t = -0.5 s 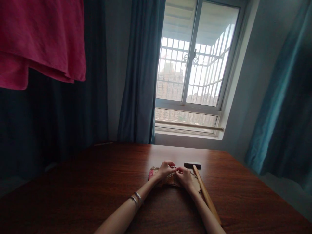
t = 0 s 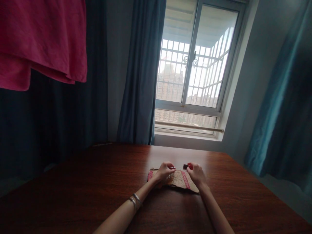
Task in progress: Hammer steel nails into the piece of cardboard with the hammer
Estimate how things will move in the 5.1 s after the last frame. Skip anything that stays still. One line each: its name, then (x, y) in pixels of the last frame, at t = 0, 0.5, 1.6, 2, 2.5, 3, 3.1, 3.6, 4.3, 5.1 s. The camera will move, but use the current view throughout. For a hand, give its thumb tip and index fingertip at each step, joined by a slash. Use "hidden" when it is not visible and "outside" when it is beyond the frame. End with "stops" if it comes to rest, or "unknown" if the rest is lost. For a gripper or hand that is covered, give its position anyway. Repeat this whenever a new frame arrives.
wooden-handled hammer: (202, 188) (203, 188) (199, 183) (198, 184) stops
left hand: (175, 170)/(175, 170) (174, 170)/(175, 169) (175, 170)/(175, 170) (175, 170)/(175, 170) (175, 170)/(174, 171) (175, 170)/(175, 171) (175, 170)/(175, 171) (175, 171)/(175, 170) (174, 171)/(175, 166) (172, 171)/(174, 163)
right hand: (188, 169)/(186, 166) (200, 183)/(201, 186) (193, 178)/(188, 178) (192, 178)/(187, 178) (191, 179)/(187, 178) stops

